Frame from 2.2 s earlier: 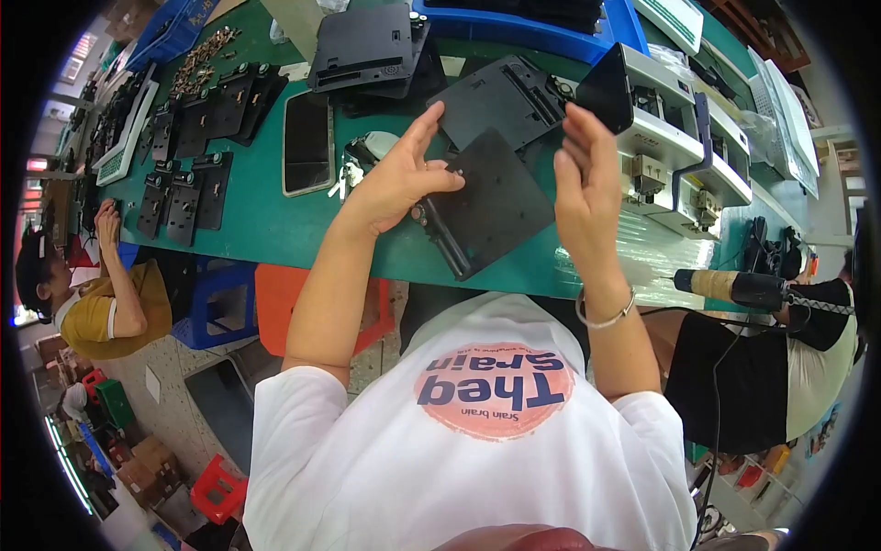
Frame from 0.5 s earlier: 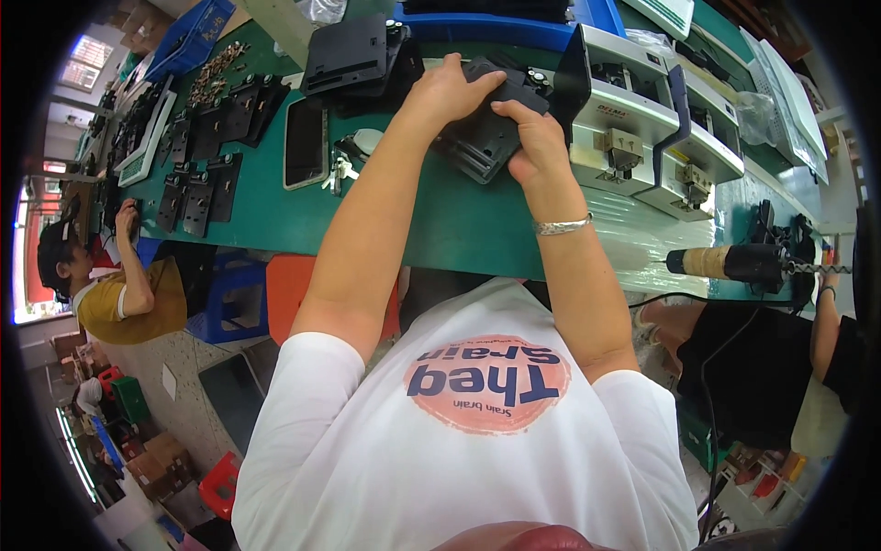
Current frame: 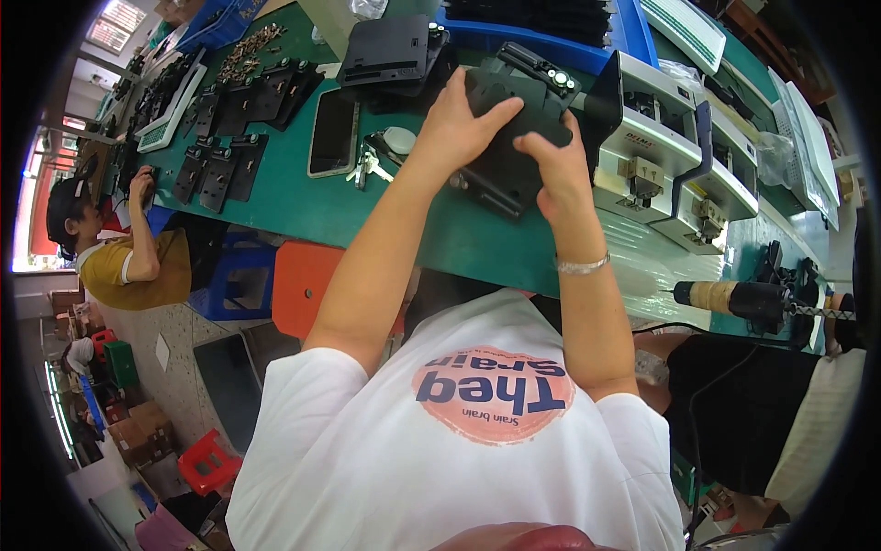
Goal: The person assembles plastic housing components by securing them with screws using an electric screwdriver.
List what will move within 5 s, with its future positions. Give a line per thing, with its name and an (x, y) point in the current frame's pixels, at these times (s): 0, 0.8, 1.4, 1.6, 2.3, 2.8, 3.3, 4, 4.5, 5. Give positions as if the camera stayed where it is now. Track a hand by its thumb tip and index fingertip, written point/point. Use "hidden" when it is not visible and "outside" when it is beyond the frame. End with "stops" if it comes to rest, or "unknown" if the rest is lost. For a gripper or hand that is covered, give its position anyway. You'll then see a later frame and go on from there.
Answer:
stack of black plastic housing plates: (515, 127) (515, 176) (518, 183) (511, 179) (514, 176) (514, 175) (509, 171) (505, 174) (507, 193) (503, 194)
left hand: (520, 111)/(457, 72) (504, 240)/(440, 106) (508, 246)/(450, 121) (504, 242)/(458, 140) (497, 239)/(473, 183) (501, 234)/(449, 150) (511, 226)/(459, 116) (492, 223)/(467, 140) (494, 228)/(453, 121) (490, 231)/(449, 131)
right hand: (518, 142)/(543, 109) (531, 240)/(570, 108) (581, 162)/(556, 114) (575, 156)/(552, 128) (574, 167)/(572, 137) (573, 162)/(548, 135) (597, 207)/(558, 128) (508, 228)/(559, 146) stops

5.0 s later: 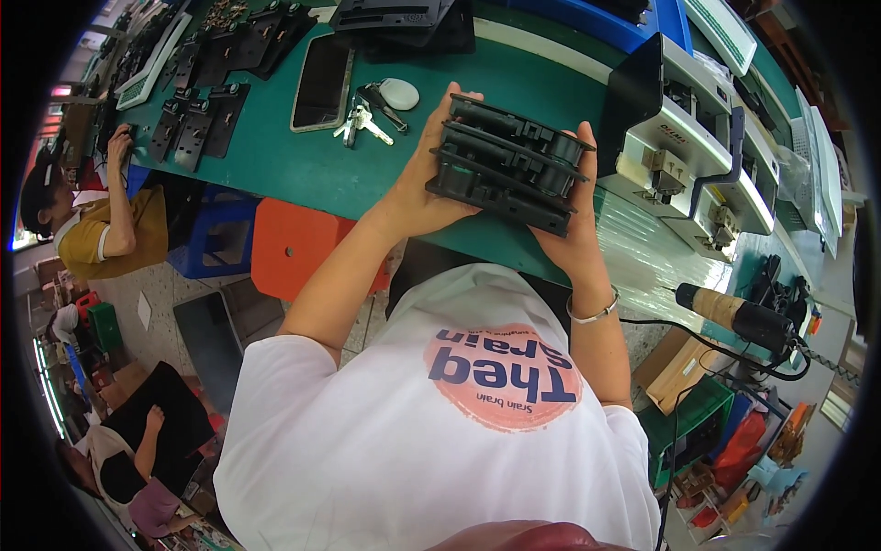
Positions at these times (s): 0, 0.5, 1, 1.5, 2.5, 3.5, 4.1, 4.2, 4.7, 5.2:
stack of black plastic housing plates: (511, 164) (510, 161) (525, 113) (537, 72) (515, 45) (502, 44) (517, 47) stops
left hand: (492, 204)/(457, 88) (493, 206)/(455, 89) (511, 146)/(476, 70) (506, 98)/(479, 58) (505, 114)/(449, 62) (502, 113)/(451, 56) (506, 106)/(466, 48) (501, 99)/(457, 49) (502, 95)/(455, 42) (504, 95)/(467, 40)
right hand: (514, 205)/(584, 124) (514, 206)/(585, 123) (514, 172)/(572, 109) (544, 85)/(548, 74) (539, 34)/(543, 26) (562, 61)/(557, 49) (546, 62)/(554, 53) (551, 64)/(560, 56) (552, 70)/(563, 55) (549, 76)/(554, 53)

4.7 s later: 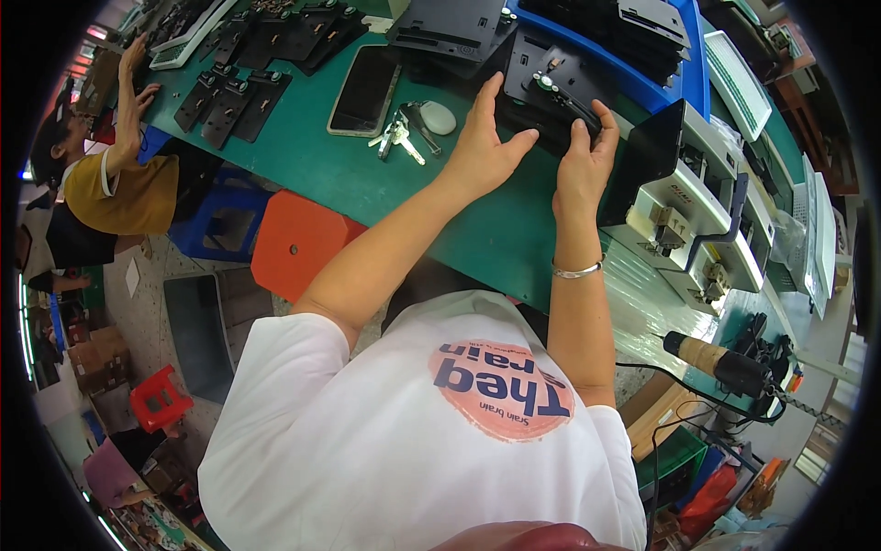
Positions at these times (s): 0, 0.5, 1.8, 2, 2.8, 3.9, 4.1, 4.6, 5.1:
black plastic housing plate: (226, 113) (226, 113) (226, 113) (227, 114) (224, 120) (588, 308) (590, 300) (587, 291) (589, 291)
small copper metal clip: hidden hidden (232, 112) (232, 112) (233, 118) (591, 322) (597, 313) (597, 300) (611, 305)
left hand: (530, 136)/(495, 78) (532, 136)/(506, 79) (238, 137)/(199, 112) (241, 144)/(209, 114) (237, 150)/(198, 125) (538, 332)/(583, 279) (545, 325)/(591, 271) (544, 316)/(590, 264) (548, 320)/(590, 263)
right hand: (580, 119)/(591, 106) (576, 125)/(584, 104) (557, 225)/(571, 191) (544, 232)/(549, 203) (578, 274)/(576, 259) (591, 346)/(600, 333) (597, 334)/(607, 322) (600, 313)/(604, 300) (604, 318)/(618, 303)

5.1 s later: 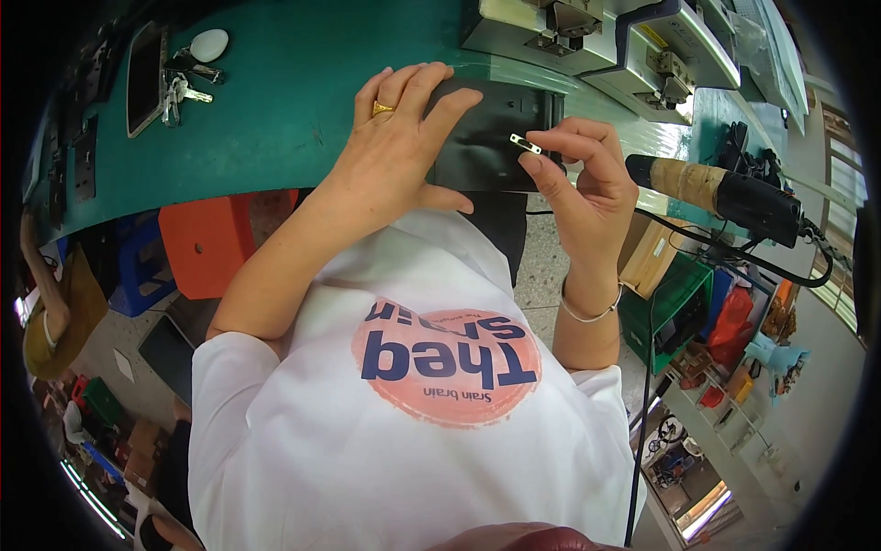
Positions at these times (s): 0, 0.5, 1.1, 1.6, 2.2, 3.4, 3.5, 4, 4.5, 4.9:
small copper metal clip: (524, 143) (516, 148) (522, 157) (505, 169) (503, 172) (496, 179) (492, 179) (492, 179) (502, 161) (504, 162)
left hand: (456, 191)/(473, 98) (483, 162)/(499, 134) (496, 169)/(506, 150) (474, 195)/(500, 108) (475, 187)/(493, 113) (483, 201)/(498, 155) (484, 199)/(497, 160) (481, 200)/(489, 169) (494, 182)/(505, 140) (490, 175)/(496, 162)
right hand: (520, 164)/(532, 136) (524, 160)/(519, 144) (526, 175)/(536, 150) (519, 180)/(520, 164) (520, 184)/(517, 170) (512, 197)/(508, 174) (511, 198)/(508, 178) (508, 199)/(505, 181) (581, 190)/(596, 178) (664, 192)/(708, 203)

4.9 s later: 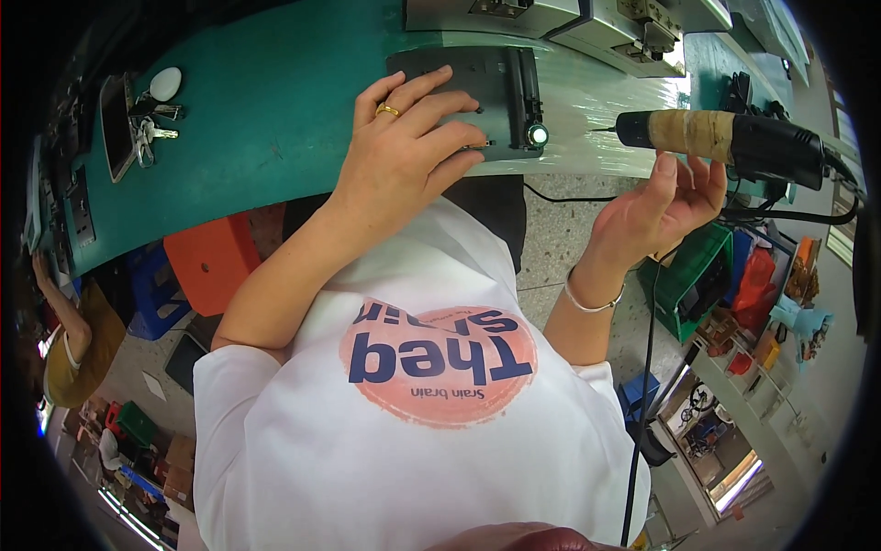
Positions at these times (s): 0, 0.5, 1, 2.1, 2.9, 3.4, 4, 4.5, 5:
electric screwdriver with taped grip: (724, 138) (718, 151) (722, 185) (805, 90) (835, 162) (815, 140) hidden hidden hidden
left hand: (467, 159)/(471, 145) (465, 156)/(468, 150) (462, 149)/(462, 148) (470, 153)/(474, 128) (520, 188)/(531, 142) (508, 184)/(515, 141) (517, 192)/(534, 144) stops
right hand: (663, 157)/(715, 165) (670, 115)/(711, 96) (688, 164)/(712, 133) unknown

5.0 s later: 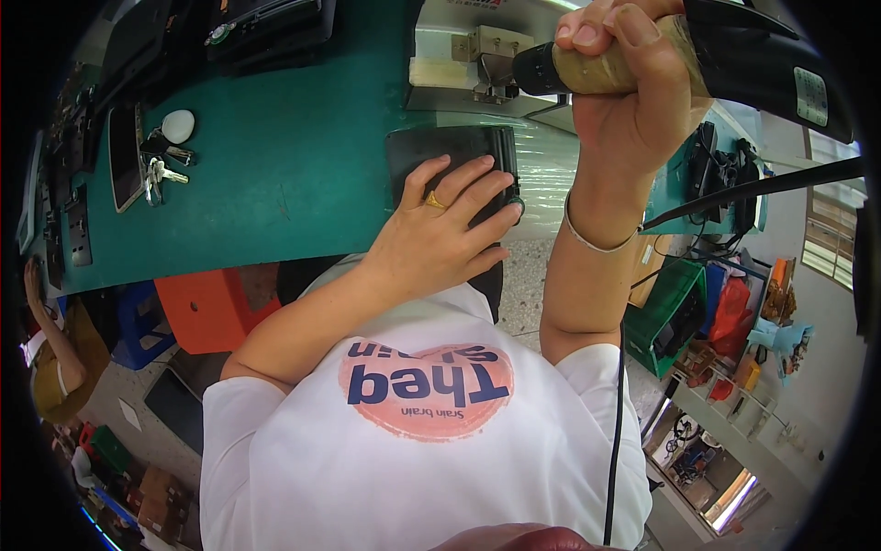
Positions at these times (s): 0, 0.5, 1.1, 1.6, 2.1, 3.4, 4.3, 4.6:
electric screwdriver with taped grip: (681, 58) (669, 37) (678, 200) (639, 230) (627, 221) (598, 180) (599, 188) (595, 159)
left hand: (495, 253)/(513, 215) (496, 255)/(510, 211) (459, 218)/(466, 197) (457, 216)/(458, 202) (456, 214)/(451, 215) (463, 214)/(458, 210) (460, 213)/(458, 209) (461, 213)/(462, 203)
right hand: (623, 1)/outside outside (682, 190)/(723, 111) (608, 219)/(665, 137) (585, 215)/(631, 141) (509, 191)/(550, 118) (501, 196)/(547, 141) (493, 140)/(532, 113)

